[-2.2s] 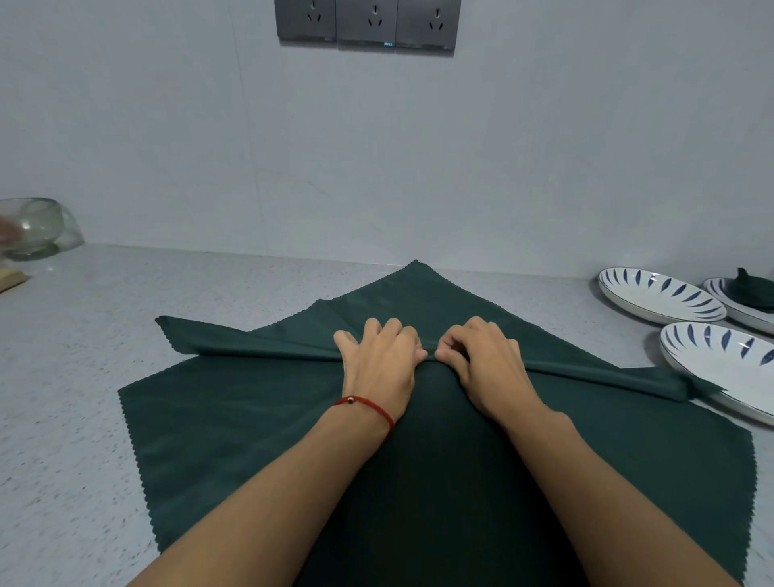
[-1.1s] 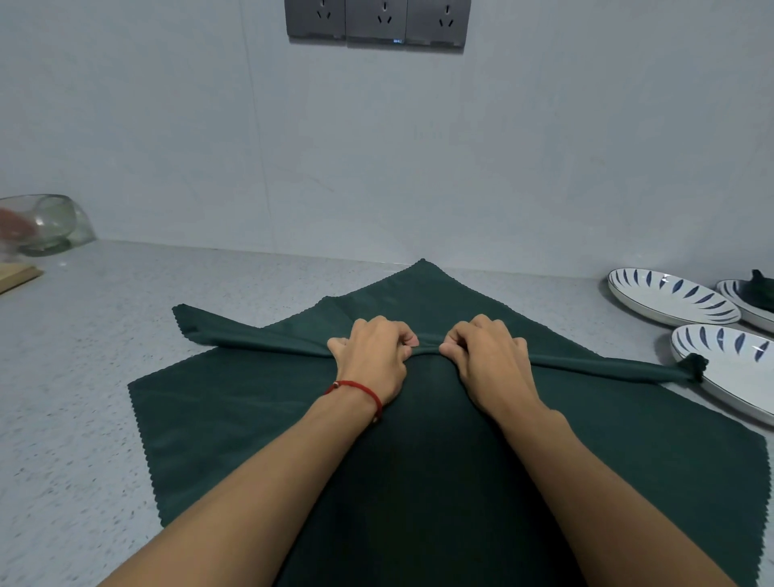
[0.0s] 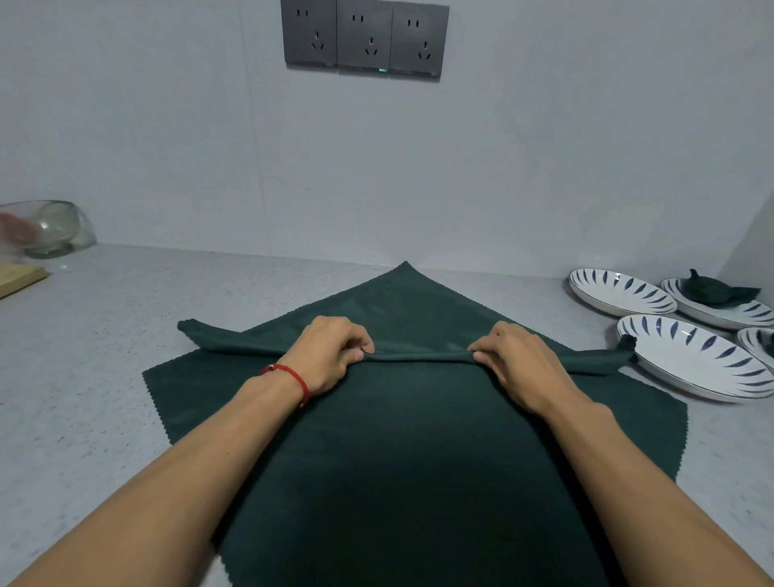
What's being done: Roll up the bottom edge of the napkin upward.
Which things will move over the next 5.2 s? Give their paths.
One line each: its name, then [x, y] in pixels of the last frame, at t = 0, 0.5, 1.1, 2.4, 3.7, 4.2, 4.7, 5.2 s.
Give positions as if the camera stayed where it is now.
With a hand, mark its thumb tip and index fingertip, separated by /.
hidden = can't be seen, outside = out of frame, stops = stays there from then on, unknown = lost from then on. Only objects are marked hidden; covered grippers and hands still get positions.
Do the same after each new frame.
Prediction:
dark green cloth napkin: [421, 351] [416, 397] [414, 391] [410, 379] [403, 363] [404, 359] [403, 353] [404, 348]
left hand: [359, 350]/[368, 349] [345, 396]/[351, 398] [342, 385]/[342, 387] [344, 371]/[340, 380] [333, 352]/[337, 362] [329, 358]/[342, 355] [334, 343]/[340, 346] [335, 336]/[334, 339]
right hand: [478, 351]/[468, 353] [487, 407]/[488, 411] [483, 396]/[488, 399] [473, 388]/[476, 394] [474, 362]/[475, 373] [470, 362]/[471, 371] [467, 357]/[471, 369] [463, 357]/[470, 365]

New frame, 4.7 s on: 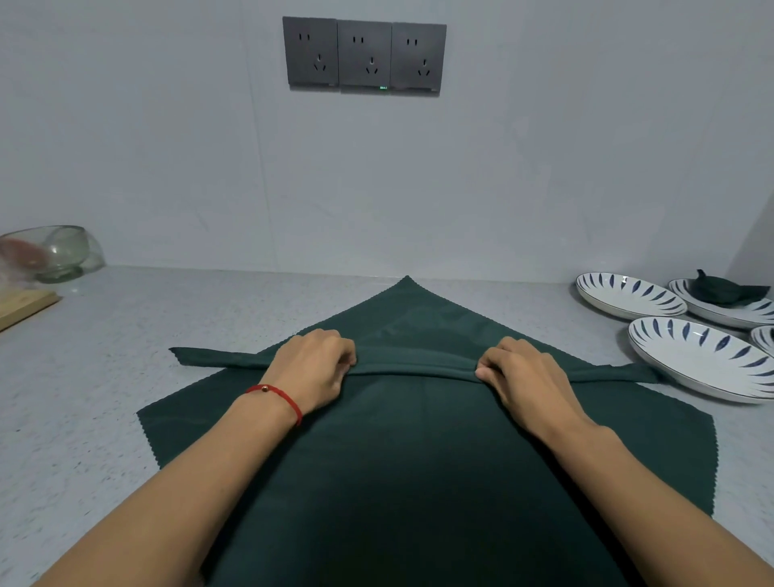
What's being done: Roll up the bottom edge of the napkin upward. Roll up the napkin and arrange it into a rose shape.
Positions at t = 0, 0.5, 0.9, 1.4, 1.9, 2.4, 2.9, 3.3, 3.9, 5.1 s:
dark green cloth napkin: [416, 364] [417, 359] [413, 354] [416, 350] [418, 366] [460, 391] [454, 479] [451, 477] [446, 470] [448, 452]
left hand: [346, 357]/[352, 360] [347, 350]/[346, 353] [348, 345]/[348, 350] [357, 351]/[354, 351] [368, 391]/[372, 381] [447, 403]/[441, 388] [438, 573]/[467, 553] outside/[450, 552] outside outside
right hand: [480, 366]/[484, 379] [476, 367]/[483, 374] [472, 362]/[478, 369] [481, 356]/[470, 353] [483, 318]/[462, 321] [506, 381]/[486, 380] outside outside outside outside

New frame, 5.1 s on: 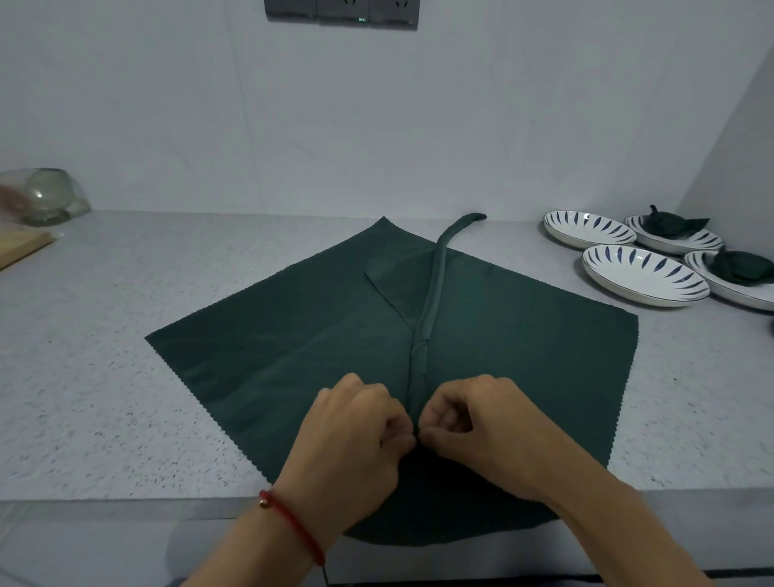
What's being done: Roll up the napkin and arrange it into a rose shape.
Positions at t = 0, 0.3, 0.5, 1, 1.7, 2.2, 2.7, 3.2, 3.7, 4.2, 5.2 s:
dark green cloth napkin: [422, 329] [422, 331] [423, 331] [421, 334] [419, 326] [421, 324] [420, 321] [423, 318] [423, 318] [423, 316] [425, 305]
left hand: [419, 422]/[409, 428] [416, 425]/[405, 424] [420, 420]/[411, 411] [413, 424]/[401, 427] [405, 402]/[399, 403] [403, 384]/[403, 386] [399, 386]/[402, 388] [398, 382]/[403, 383] [401, 373]/[405, 372] [403, 362]/[404, 359] [411, 340]/[413, 333]
right hand: [424, 433]/[429, 437] [418, 440]/[424, 439] [421, 426]/[428, 437] [418, 427]/[418, 425] [413, 406]/[419, 413] [412, 406]/[419, 401] [414, 402]/[416, 386] [411, 392]/[418, 376] [409, 387]/[414, 365] [409, 375]/[414, 353] [414, 354]/[422, 330]

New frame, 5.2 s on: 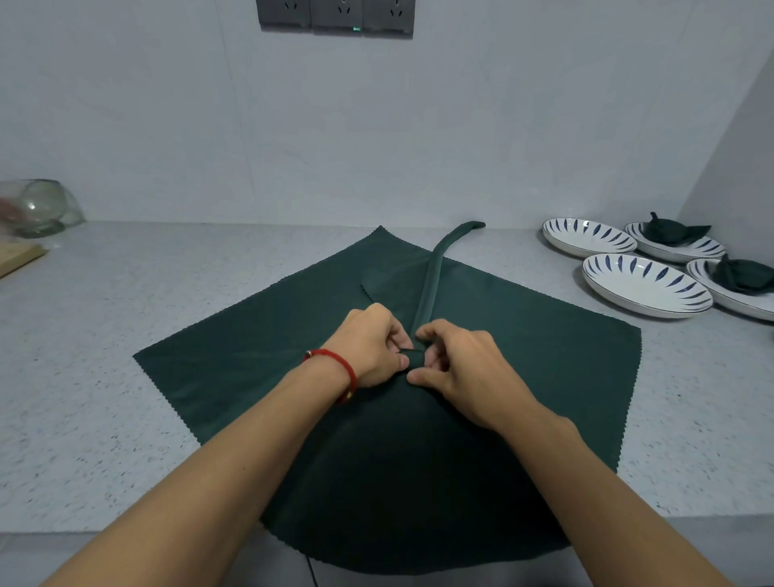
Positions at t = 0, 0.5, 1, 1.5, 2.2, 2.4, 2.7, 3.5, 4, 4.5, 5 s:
dark green cloth napkin: [421, 320] [421, 316] [426, 304] [423, 306] [431, 293] [429, 293] [427, 291] [432, 271] [428, 255] [429, 252] [418, 258]
left hand: [406, 356]/[409, 349] [408, 338]/[412, 342] [408, 325]/[419, 324] [409, 306]/[410, 312] [422, 296]/[422, 295] [418, 305]/[425, 291] [420, 294]/[423, 287] [434, 279]/[436, 260] [432, 258]/[430, 247] [432, 264]/[433, 241] [423, 239]/[425, 238]
right hand: [409, 371]/[418, 345] [413, 344]/[415, 341] [414, 335]/[425, 336] [415, 328]/[423, 319] [421, 317]/[430, 301] [426, 302]/[438, 307] [444, 280]/[439, 287] [446, 259]/[442, 266] [424, 265]/[433, 258] [444, 241]/[436, 240] [441, 253]/[435, 256]

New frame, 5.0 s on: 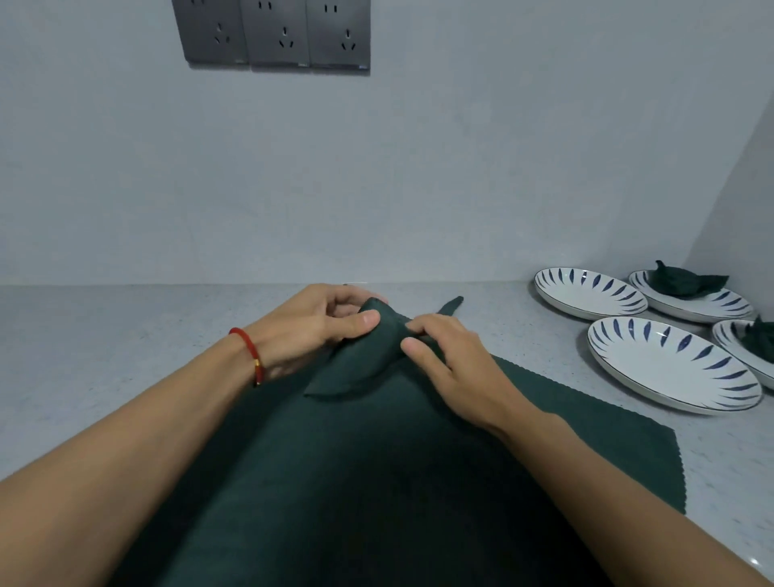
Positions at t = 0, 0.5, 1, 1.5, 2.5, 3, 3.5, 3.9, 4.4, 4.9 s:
dark green cloth napkin: [375, 346] [327, 434] [392, 382] [358, 398] [365, 406] [367, 406] [360, 415] [360, 415] [339, 393] [354, 402]
left hand: [380, 323]/[386, 317] [329, 378]/[387, 392] [360, 361]/[366, 358] [382, 414]/[356, 334] [403, 425]/[390, 383] [398, 413]/[375, 386] [395, 427]/[375, 396] [398, 422]/[384, 377] [372, 408]/[360, 353] [386, 437]/[379, 362]
right hand: [405, 339]/[400, 340] [344, 426]/[351, 368] [345, 418]/[400, 365] [350, 445]/[363, 368] [354, 437]/[392, 386] [352, 448]/[387, 380] [348, 472]/[363, 393] [340, 480]/[366, 393] [383, 422]/[382, 393] [386, 415]/[388, 388]

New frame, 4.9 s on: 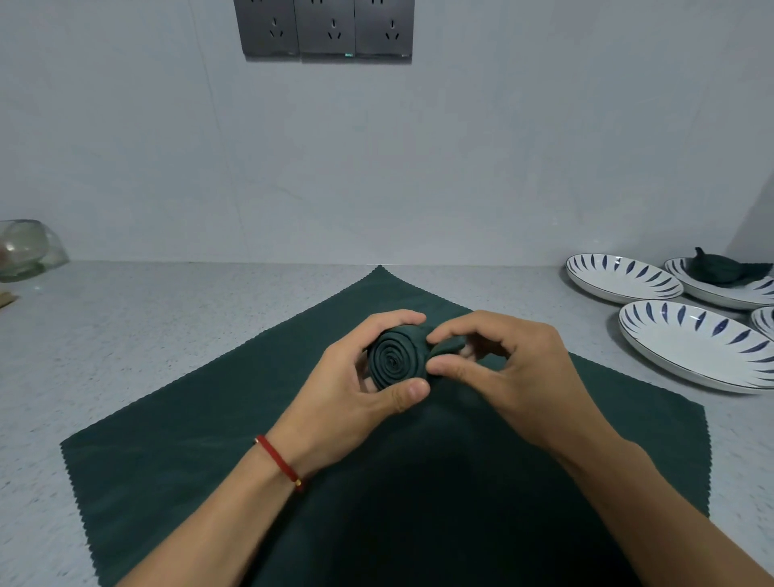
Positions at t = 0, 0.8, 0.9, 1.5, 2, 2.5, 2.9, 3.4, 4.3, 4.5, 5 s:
dark green cloth napkin: [402, 356] [395, 354] [397, 354] [418, 357] [410, 372] [410, 376] [406, 380] [397, 363] [401, 363] [421, 356] [427, 378]
left hand: [429, 387]/[423, 323] [417, 380]/[415, 319] [418, 377]/[418, 321] [394, 348]/[402, 355] [398, 358]/[400, 359] [399, 356]/[401, 360] [395, 351]/[402, 353] [419, 381]/[399, 317] [423, 380]/[419, 329] [403, 369]/[407, 333] [396, 417]/[405, 373]
right hand: [431, 366]/[432, 344] [420, 356]/[420, 366] [422, 353]/[426, 365] [418, 352]/[431, 362] [409, 359]/[418, 362] [412, 354]/[411, 341] [418, 343]/[417, 351] [428, 339]/[427, 363] [421, 348]/[435, 361] [499, 299]/[502, 330] [448, 319]/[457, 343]

